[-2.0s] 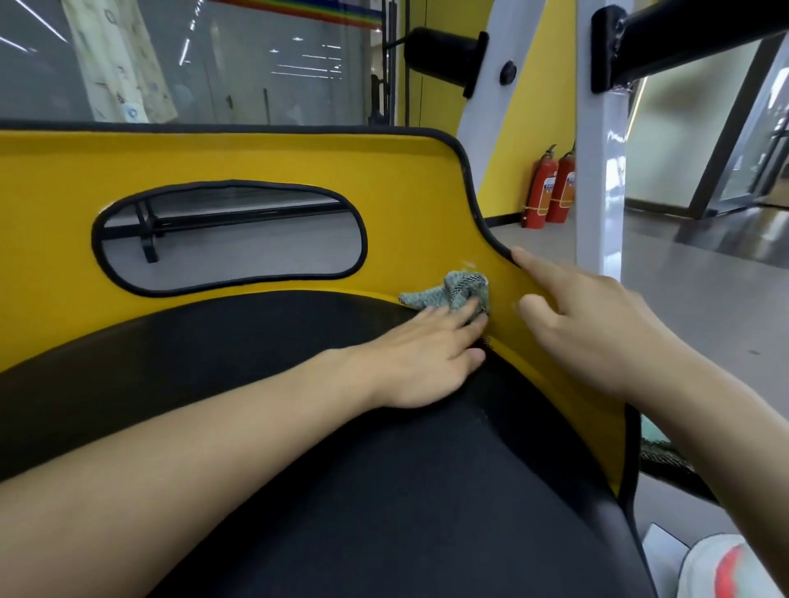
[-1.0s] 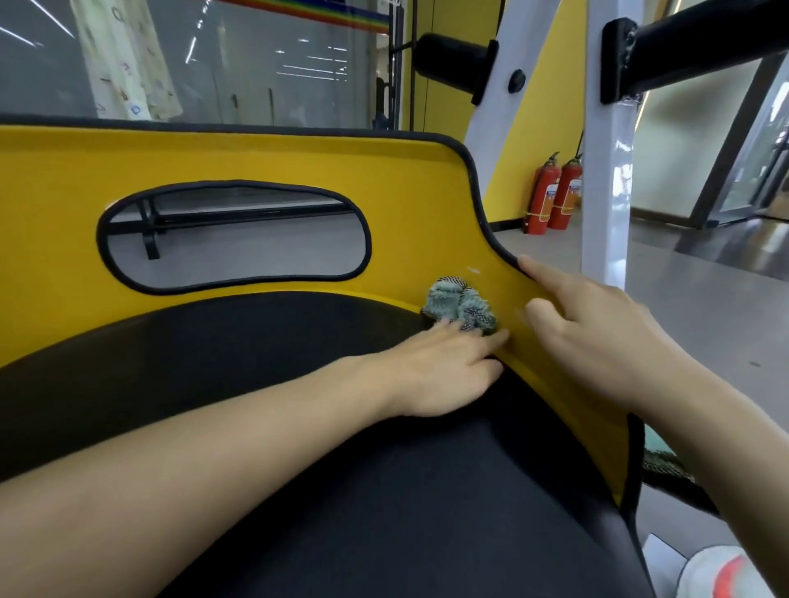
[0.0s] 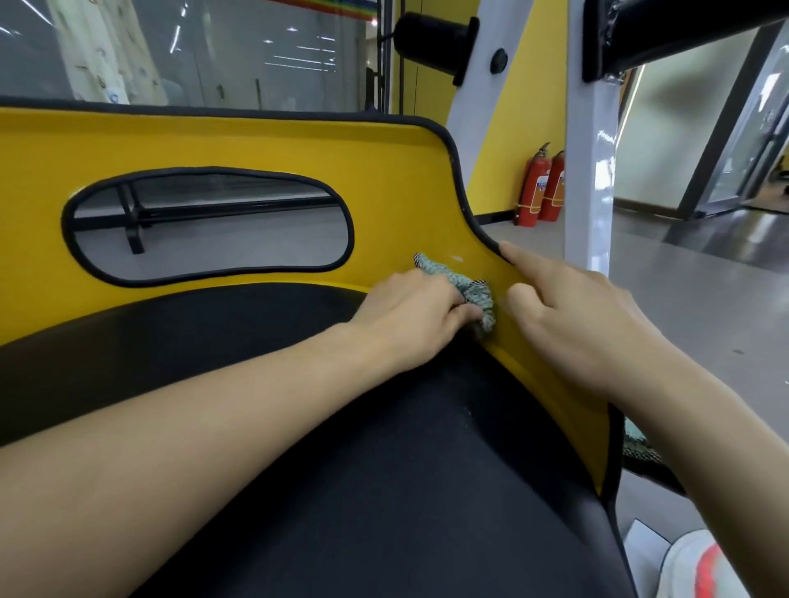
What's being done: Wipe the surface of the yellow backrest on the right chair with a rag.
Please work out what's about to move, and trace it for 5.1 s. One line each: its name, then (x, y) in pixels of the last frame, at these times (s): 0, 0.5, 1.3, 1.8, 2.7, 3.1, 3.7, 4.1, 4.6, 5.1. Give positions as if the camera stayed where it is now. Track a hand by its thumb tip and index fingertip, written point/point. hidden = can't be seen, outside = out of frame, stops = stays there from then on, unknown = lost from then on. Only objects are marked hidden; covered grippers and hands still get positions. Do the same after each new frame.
green rag with striped edge: (466, 290) (424, 287) (418, 272) (448, 285) (443, 280) (438, 277) (450, 286) (464, 301) (472, 310) (446, 275)
left hand: (485, 302)/(450, 324) (425, 280)/(405, 285) (477, 316)/(456, 281) (477, 337)/(466, 301) (473, 327)/(482, 292) (476, 328)/(465, 283) (482, 333)/(478, 296) (505, 350)/(501, 314) (492, 321)/(483, 310) (490, 315)/(469, 292)
right hand: (517, 274)/(495, 225) (512, 274)/(492, 227) (513, 273)/(494, 225) (514, 274)/(492, 226) (506, 290)/(500, 230) (496, 344)/(524, 242) (505, 339)/(535, 249) (514, 331)/(536, 250) (520, 326)/(532, 253) (534, 321)/(530, 257)

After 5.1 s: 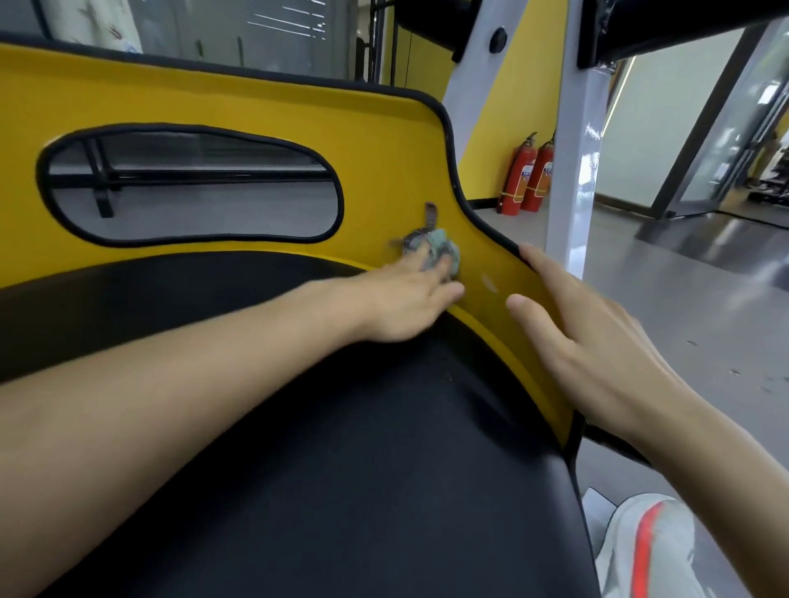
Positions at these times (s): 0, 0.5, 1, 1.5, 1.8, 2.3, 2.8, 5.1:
green rag with striped edge: (433, 250) (475, 280) (488, 268) (501, 277) (500, 271) (526, 306) (510, 337) hidden
left hand: (473, 290)/(453, 269) (499, 316)/(504, 304) (511, 309)/(508, 267) (516, 324)/(513, 281) (538, 305)/(523, 271) (551, 353)/(559, 319) (518, 377)/(524, 345) unknown
right hand: (515, 293)/(515, 235) (537, 437)/(591, 311) (538, 435)/(605, 320) (548, 442)/(592, 327) (540, 445)/(585, 326) (562, 438)/(608, 324) (578, 433)/(620, 319) unknown

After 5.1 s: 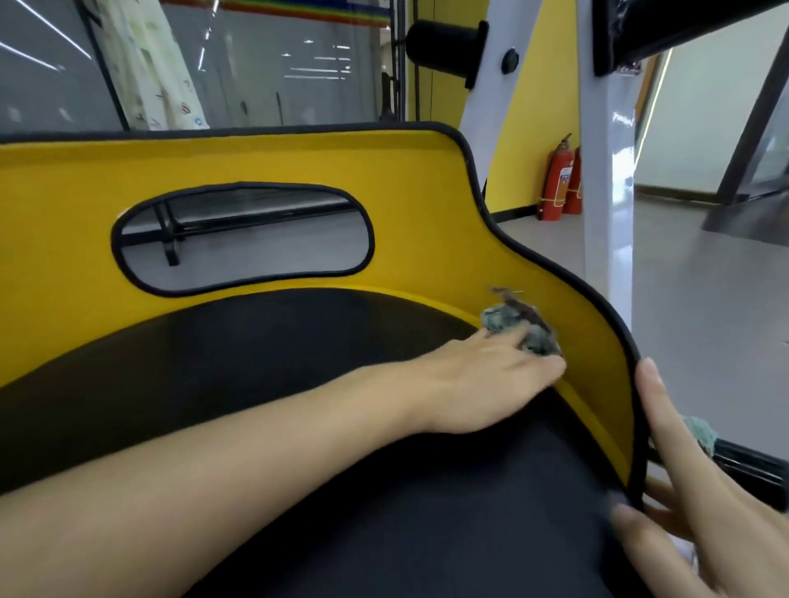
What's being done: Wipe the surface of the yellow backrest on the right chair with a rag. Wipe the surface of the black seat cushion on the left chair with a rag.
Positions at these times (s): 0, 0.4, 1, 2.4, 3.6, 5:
green rag with striped edge: (699, 434) hidden hidden (654, 424) hidden hidden

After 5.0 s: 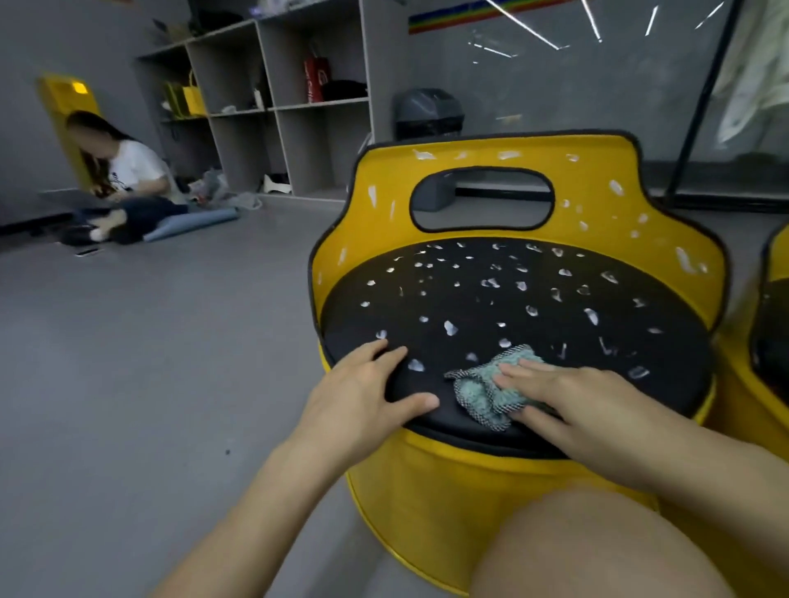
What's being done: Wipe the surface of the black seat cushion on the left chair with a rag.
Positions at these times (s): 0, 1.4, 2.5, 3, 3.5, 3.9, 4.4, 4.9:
green rag with striped edge: (493, 386) (471, 370) (434, 369) (414, 354) (378, 324) (382, 335) (373, 327) (368, 316)
left hand: (437, 393)/(404, 338) (438, 389)/(415, 326) (414, 384)/(378, 309) (414, 382)/(371, 313) (394, 371)/(355, 307) (393, 375)/(353, 305) (387, 366)/(359, 302) (383, 368)/(353, 300)
right hand: (508, 401)/(481, 361) (478, 380)/(459, 357) (451, 398)/(431, 400) (427, 397)/(414, 388) (378, 328)/(363, 304) (384, 342)/(365, 321) (376, 329)/(365, 324) (366, 319)/(356, 307)

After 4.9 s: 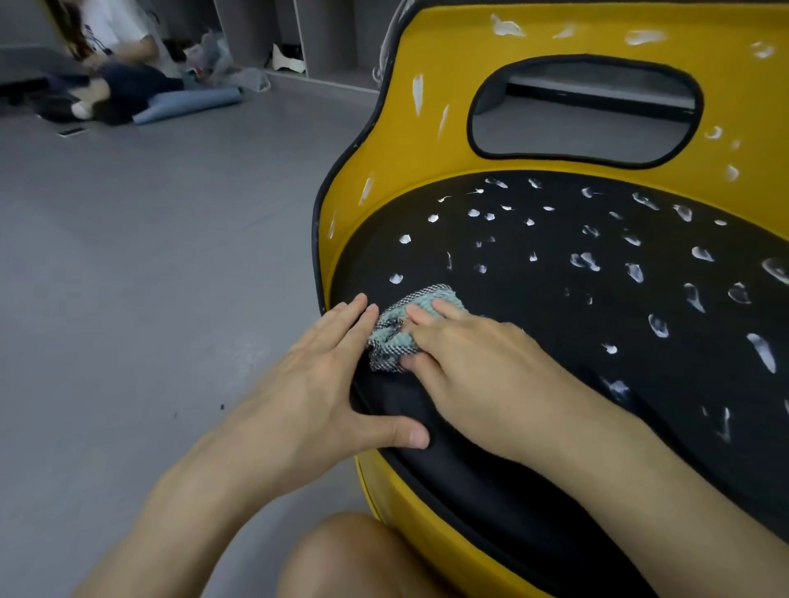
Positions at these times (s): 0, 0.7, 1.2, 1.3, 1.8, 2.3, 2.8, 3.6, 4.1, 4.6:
green rag with striped edge: (407, 324) (416, 359) (398, 321) (397, 315) (399, 306) (395, 317) (439, 357) (388, 261) (378, 265) (378, 255)
left hand: (430, 439)/(383, 286) (432, 452)/(380, 287) (430, 450)/(381, 287) (431, 450)/(380, 287) (432, 452)/(372, 285) (437, 455)/(386, 286) (434, 450)/(388, 290) (437, 428)/(382, 282) (441, 438)/(394, 286) (438, 432)/(392, 285)
right hand: (404, 335)/(387, 301) (426, 383)/(404, 374) (397, 330)/(380, 304) (398, 322)/(383, 300) (395, 318)/(384, 290) (397, 339)/(384, 305) (451, 378)/(425, 339) (393, 272)/(385, 247) (385, 267)/(373, 245) (382, 258)/(370, 232)

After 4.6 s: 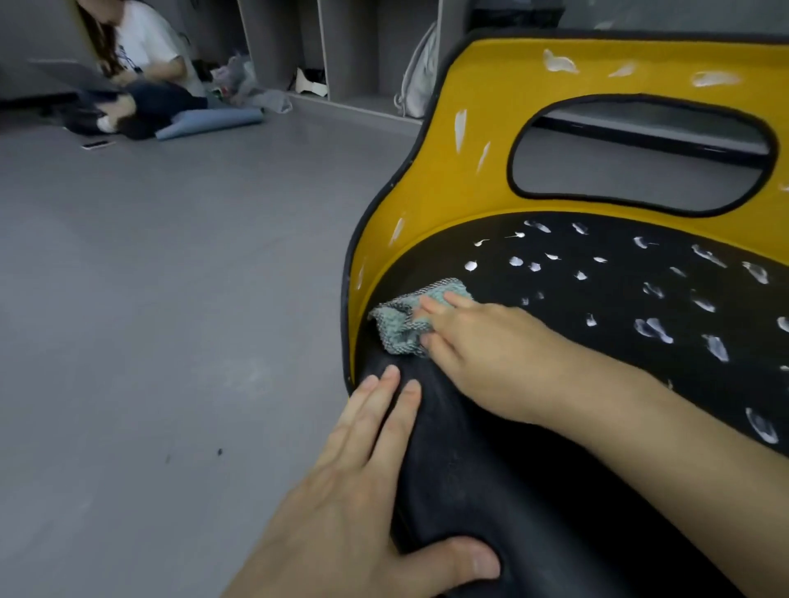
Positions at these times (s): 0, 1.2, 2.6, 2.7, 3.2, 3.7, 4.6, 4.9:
green rag with striped edge: (413, 316) (524, 447) (547, 466) (539, 522) (475, 424) (650, 448) (722, 565) (691, 453)
left hand: outside/(436, 364) outside/(436, 373) outside/(448, 387) outside/(445, 384) outside/(419, 375) outside/(476, 388) outside/(676, 448) outside/(618, 432)
right hand: (420, 322)/(403, 286) (553, 516)/(518, 481) (577, 542)/(536, 493) outside/(525, 551) (488, 461)/(454, 419) (665, 473)/(629, 393) outside/(697, 569) (727, 496)/(676, 445)

